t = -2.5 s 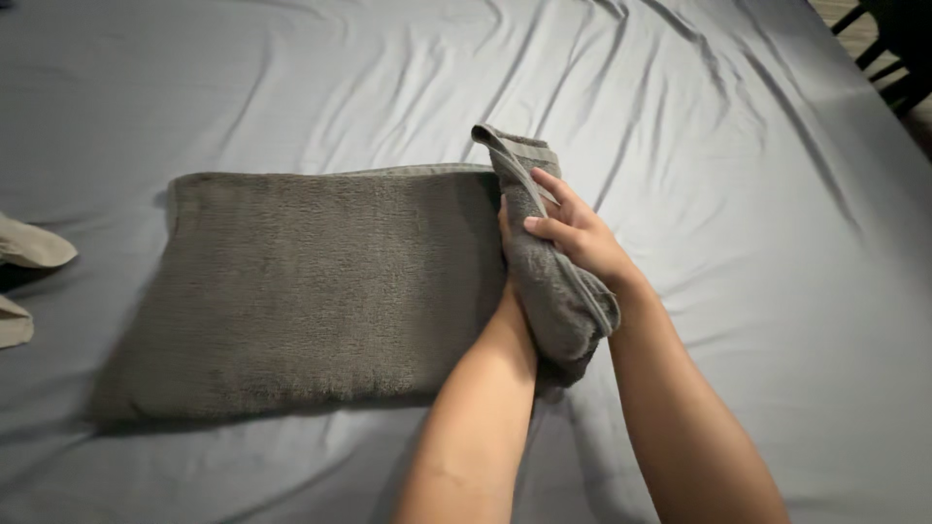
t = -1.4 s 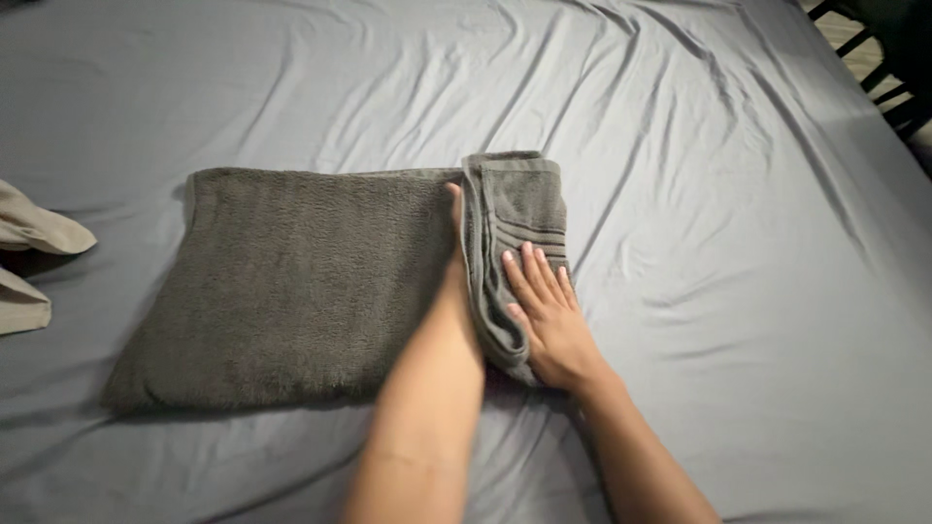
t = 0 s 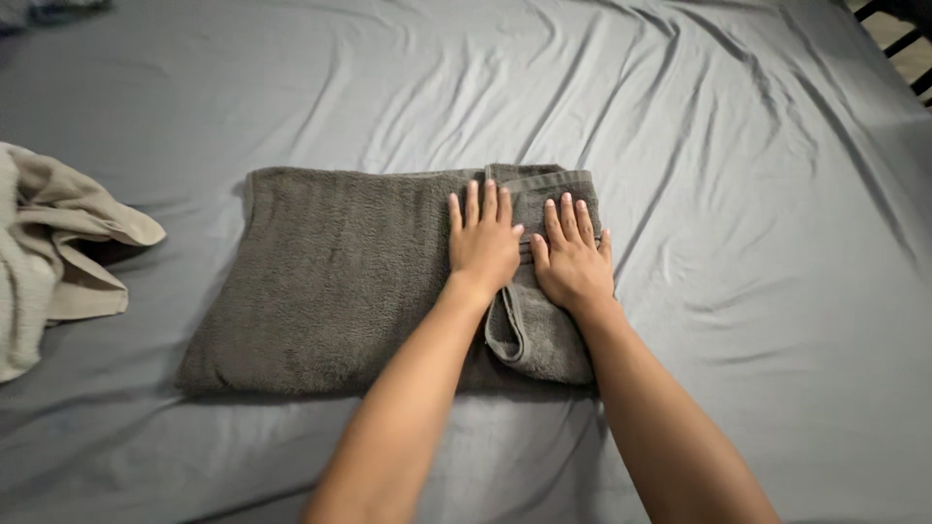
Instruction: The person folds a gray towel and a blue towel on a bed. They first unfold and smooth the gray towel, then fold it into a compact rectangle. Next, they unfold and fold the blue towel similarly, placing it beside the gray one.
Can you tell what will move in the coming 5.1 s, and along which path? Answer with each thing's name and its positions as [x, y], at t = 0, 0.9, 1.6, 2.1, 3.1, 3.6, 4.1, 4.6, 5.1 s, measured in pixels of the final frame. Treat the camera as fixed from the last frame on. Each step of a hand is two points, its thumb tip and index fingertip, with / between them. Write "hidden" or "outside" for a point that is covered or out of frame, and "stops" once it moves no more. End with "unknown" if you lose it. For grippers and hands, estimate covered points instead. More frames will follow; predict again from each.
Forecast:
gray towel: [400, 281] [405, 279] [405, 282] [409, 277] [365, 274] [345, 276] [355, 271] stops
left hand: [519, 226]/[502, 185] [533, 188]/[510, 152] [511, 187]/[492, 164] [487, 188]/[486, 166] [457, 205]/[481, 184] [396, 168]/[432, 177] [388, 190]/[395, 204] [419, 208]/[394, 165] [417, 226]/[395, 189]
right hand: [536, 239]/[553, 202] [586, 278]/[597, 242] [603, 286]/[595, 228] [592, 268]/[583, 204] [433, 256]/[436, 177] [417, 262]/[421, 181] [378, 277]/[395, 220] [398, 271]/[414, 214] [401, 283]/[419, 224]

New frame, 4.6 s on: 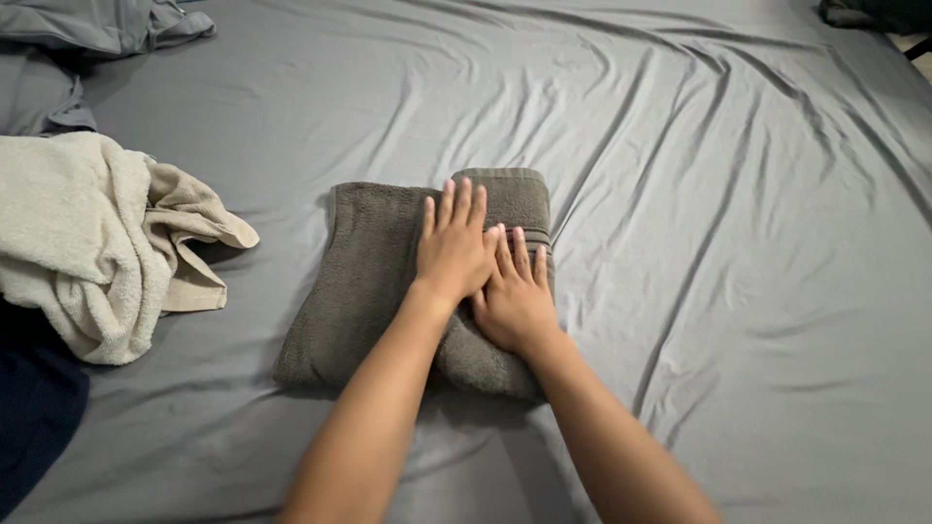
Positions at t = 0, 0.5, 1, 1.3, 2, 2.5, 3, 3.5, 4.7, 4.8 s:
gray towel: [430, 285] [432, 287] [447, 288] [457, 290] [555, 313] [553, 307] [482, 302] [478, 293] [482, 299] [482, 301]
left hand: [493, 226]/[472, 186] [492, 243]/[469, 208] [461, 264]/[441, 226] [478, 270]/[456, 234] [579, 290]/[556, 240] [606, 258]/[568, 230] [479, 268]/[502, 238] [442, 235]/[415, 218] [395, 332]/[438, 307] [402, 334]/[443, 306]
right hand: [472, 284]/[490, 232] [474, 295]/[492, 241] [526, 281]/[557, 258] [549, 286]/[567, 256] [671, 308]/[676, 277] [617, 303]/[611, 274] [487, 268]/[493, 223] [437, 312]/[447, 257] [562, 347]/[520, 316] [548, 355]/[517, 311]

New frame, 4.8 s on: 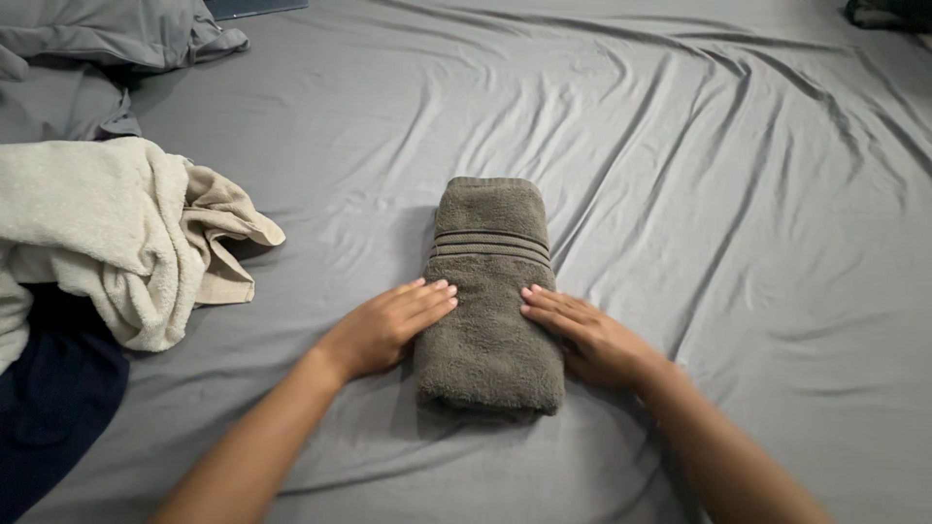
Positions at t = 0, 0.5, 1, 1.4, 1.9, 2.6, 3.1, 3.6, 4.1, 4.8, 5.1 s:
gray towel: [491, 295] [501, 315] [512, 267] [525, 287] [518, 379] [546, 136] [519, 350] [523, 324] [514, 249] [511, 270] [507, 275]
left hand: [413, 326]/[452, 299] [451, 351]/[456, 301] [466, 266]/[444, 249] [461, 320]/[453, 303] [444, 352]/[435, 336] [527, 162]/[515, 115] [476, 353]/[496, 346] [481, 363]/[488, 307] [488, 249]/[450, 245] [482, 233]/[458, 190] [492, 227]/[477, 207]
right hand: [555, 349]/[525, 305] [549, 359]/[537, 310] [564, 269]/[556, 279] [583, 322]/[568, 295] [585, 340]/[575, 343] [597, 157]/[627, 106] [556, 380]/[540, 353] [563, 332]/[544, 318] [548, 251]/[589, 231] [485, 245]/[486, 208] [499, 244]/[500, 210]

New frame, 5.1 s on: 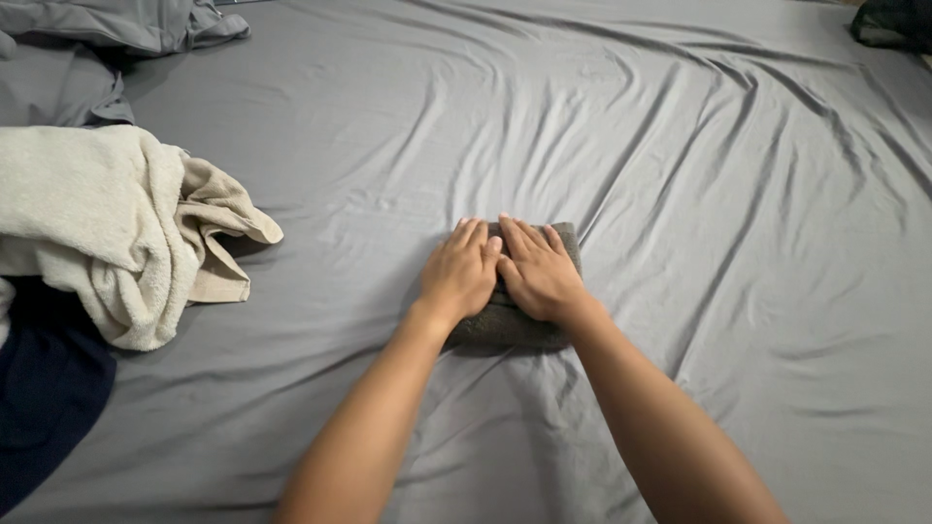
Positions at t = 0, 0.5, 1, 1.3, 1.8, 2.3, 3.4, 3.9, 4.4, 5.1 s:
gray towel: [510, 288] [510, 278] [473, 298] [213, 227] [245, 312] [205, 351] [170, 374] [170, 374] [184, 385] [199, 337]
navy blue towel: [51, 387] [51, 387] [51, 387] [51, 387] [51, 387] [51, 387] [1, 381] outside [168, 115] [371, 175]
left hand: [496, 239]/[481, 217] [490, 256]/[437, 259] [442, 288]/[450, 271] [131, 253]/[161, 239] [173, 325]/[193, 307] [160, 340]/[185, 322] outside outside outside [461, 322]/[460, 282]
right hand: [503, 257]/[505, 220] [543, 250]/[564, 260] [520, 276]/[507, 276] [507, 288]/[485, 290] [421, 302]/[417, 295] [225, 348]/[264, 249] [205, 377]/[235, 283] [206, 390]/[229, 294] [214, 385]/[238, 293] [460, 191]/[402, 175]

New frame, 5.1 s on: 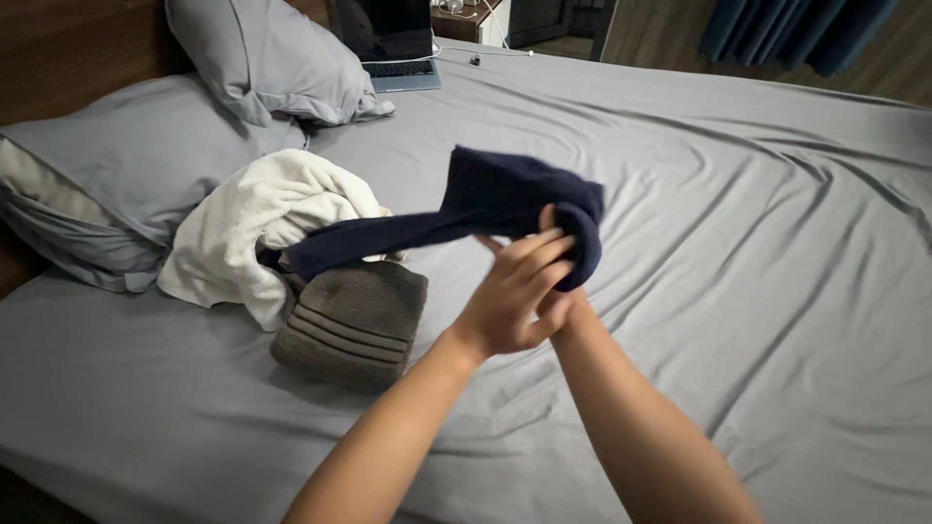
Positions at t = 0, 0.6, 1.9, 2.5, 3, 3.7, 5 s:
navy blue towel: [488, 204] [636, 265] [639, 316] [643, 337] [642, 356] [638, 361] [632, 390]
left hand: [556, 299]/[561, 265] [442, 285]/[428, 250] [579, 343]/[570, 319] [505, 307]/[509, 297] [505, 354]/[497, 337] [464, 365]/[461, 359] [488, 256]/[481, 254]
right hand: [562, 212]/[519, 200] [771, 224]/[734, 193] [724, 352]/[724, 322] [728, 419]/[724, 372] [785, 469]/[757, 413] [837, 474]/[781, 431] [827, 321]/[823, 325]

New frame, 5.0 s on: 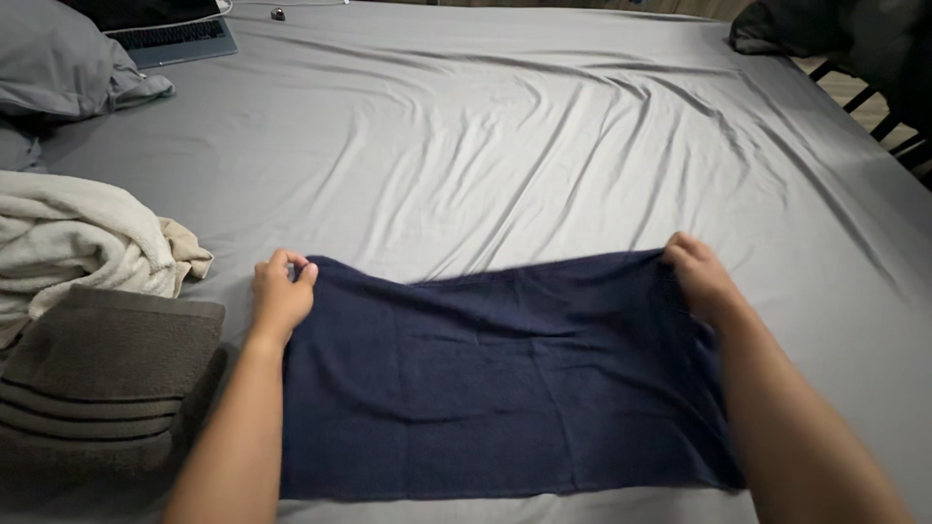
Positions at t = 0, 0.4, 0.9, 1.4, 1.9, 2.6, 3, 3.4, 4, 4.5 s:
navy blue towel: [502, 381] [508, 373] [514, 368] [514, 370] [519, 365] [518, 369] [494, 373] [497, 373] [499, 374] [511, 370]
left hand: [315, 269]/[306, 267] [340, 266]/[325, 253] [320, 253]/[298, 243] [318, 247]/[305, 243] [320, 250]/[312, 249] [318, 250]/[308, 249] [346, 252]/[345, 229] [477, 329]/[464, 293] [474, 328]/[461, 292] [470, 325]/[456, 290]
right hand: [663, 255]/[660, 260] [678, 237]/[683, 241] [702, 252]/[715, 259] [681, 241]/[700, 228] [697, 231]/[710, 241] [686, 252]/[707, 248] [723, 327]/[747, 317] [717, 334]/[730, 334] [779, 321]/[769, 326] [816, 379]/[844, 383]

